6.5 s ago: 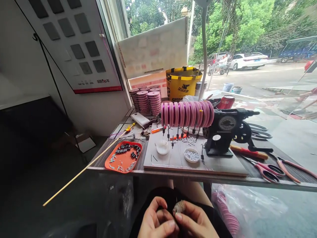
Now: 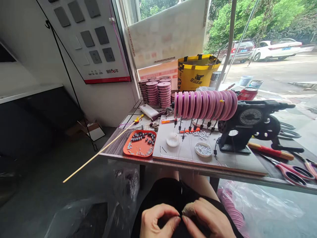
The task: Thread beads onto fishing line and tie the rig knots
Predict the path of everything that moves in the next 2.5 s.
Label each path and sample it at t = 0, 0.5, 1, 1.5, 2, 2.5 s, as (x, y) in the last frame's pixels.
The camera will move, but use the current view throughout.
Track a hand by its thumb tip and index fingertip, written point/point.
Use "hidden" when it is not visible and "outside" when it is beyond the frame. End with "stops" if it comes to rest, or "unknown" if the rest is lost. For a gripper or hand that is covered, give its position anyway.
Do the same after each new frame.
thin fishing line with beads: (181, 216) (181, 217) (181, 214) (179, 216) (176, 217) (172, 215)
right hand: (185, 213)/(186, 221) (187, 214)/(187, 223) (186, 213)/(187, 220) (180, 217)/(182, 222) (175, 223)/(177, 225) (171, 223)/(171, 223)

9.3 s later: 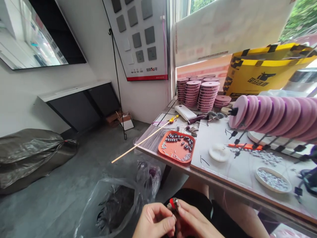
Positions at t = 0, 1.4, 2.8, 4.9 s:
orange-red lighter: (174, 206) (194, 206) (180, 219) (213, 129)
left hand: (176, 219)/(172, 225) (178, 217)/(177, 229) (173, 220)/(171, 235) unknown
right hand: (178, 210)/(171, 222) (179, 211)/(180, 220) (173, 200)/(182, 237) outside

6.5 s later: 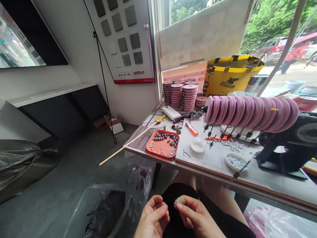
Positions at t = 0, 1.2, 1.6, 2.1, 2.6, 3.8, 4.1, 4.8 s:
thin fishing line with beads: (173, 206) (176, 200) (179, 190) (197, 145) (197, 144) (198, 144) (199, 144) (208, 148)
left hand: (168, 206)/(159, 199) (178, 193)/(175, 194) (176, 181)/(174, 182) (191, 139)/(189, 139) (191, 139)/(192, 140) (189, 139)/(191, 141) (190, 140)/(192, 142) (194, 143)/(195, 148)
right hand: (176, 203)/(178, 212) (179, 200)/(180, 211) (186, 193)/(188, 202) (206, 151)/(205, 155) (207, 151)/(206, 156) (207, 151)/(206, 156) (210, 151)/(208, 156) (211, 150)/(210, 152)

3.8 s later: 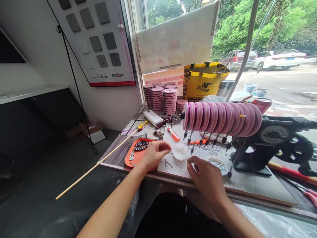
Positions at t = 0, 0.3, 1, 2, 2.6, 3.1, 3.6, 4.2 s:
thin fishing line with beads: (180, 155) (181, 155) (190, 157) hidden outside outside outside outside
left hand: (171, 151)/(172, 152) (172, 151)/(174, 153) (176, 156)/(178, 160) outside outside outside unknown
right hand: (189, 162)/(189, 167) (192, 162)/(191, 166) (193, 159)/(193, 162) outside outside outside outside outside

